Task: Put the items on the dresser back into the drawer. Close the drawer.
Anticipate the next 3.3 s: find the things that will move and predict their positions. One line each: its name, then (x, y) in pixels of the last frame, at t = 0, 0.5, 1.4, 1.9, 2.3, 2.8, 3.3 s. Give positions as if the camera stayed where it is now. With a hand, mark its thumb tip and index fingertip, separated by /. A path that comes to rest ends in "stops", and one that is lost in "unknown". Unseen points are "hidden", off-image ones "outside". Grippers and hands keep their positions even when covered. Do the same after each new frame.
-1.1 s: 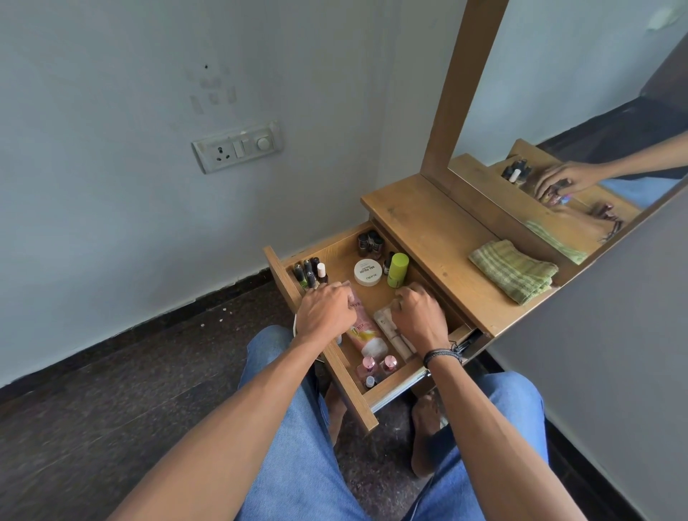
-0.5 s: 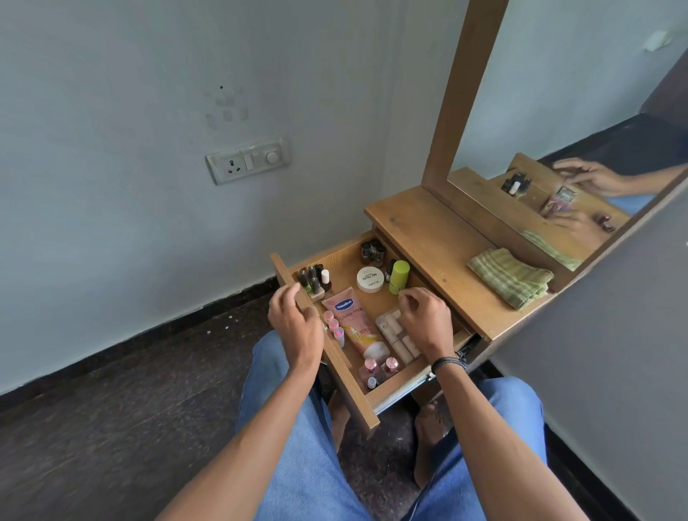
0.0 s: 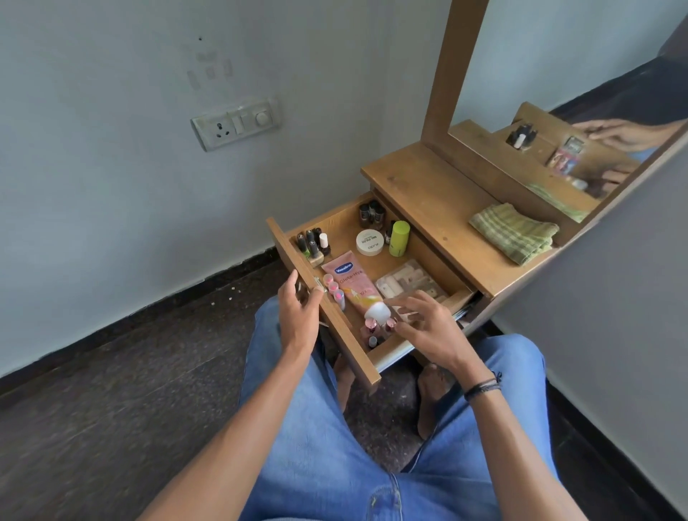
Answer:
wooden dresser drawer: (360, 284) (360, 282) (370, 276) (380, 273) (397, 259) (407, 242) (407, 240)
left hand: (319, 285)/(296, 269) (318, 285)/(294, 271) (338, 279)/(324, 266) (365, 265)/(351, 247) (385, 271)/(383, 235) (406, 263)/(409, 227) (408, 257)/(410, 229)
right hand: (394, 323)/(383, 304) (391, 339)/(376, 310) (368, 354)/(365, 319) (412, 328)/(454, 262) (447, 310)/(471, 258) (485, 295)/(478, 264) (478, 293)/(475, 267)

